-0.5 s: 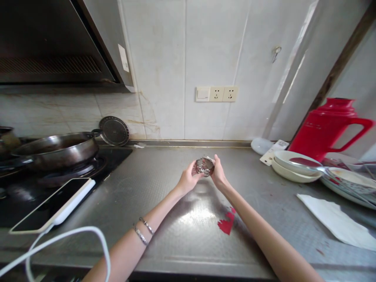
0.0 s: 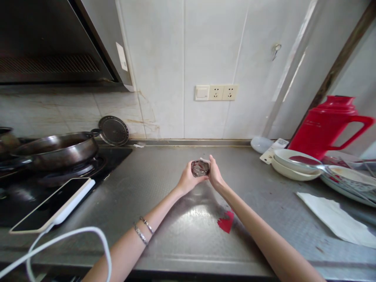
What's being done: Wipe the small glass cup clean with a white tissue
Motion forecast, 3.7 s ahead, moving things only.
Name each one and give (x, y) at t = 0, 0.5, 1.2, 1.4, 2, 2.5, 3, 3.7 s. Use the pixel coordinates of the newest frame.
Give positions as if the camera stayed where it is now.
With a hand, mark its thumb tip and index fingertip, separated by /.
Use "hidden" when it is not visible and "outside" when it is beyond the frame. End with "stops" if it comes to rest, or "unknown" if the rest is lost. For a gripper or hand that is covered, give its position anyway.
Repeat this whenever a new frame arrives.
right hand: (209, 155)/(199, 162) (209, 155)/(202, 159) (209, 155)/(200, 162) (206, 157)/(201, 165) (213, 155)/(202, 161) (209, 157)/(203, 170) (211, 158)/(211, 169) (205, 160)/(198, 162)

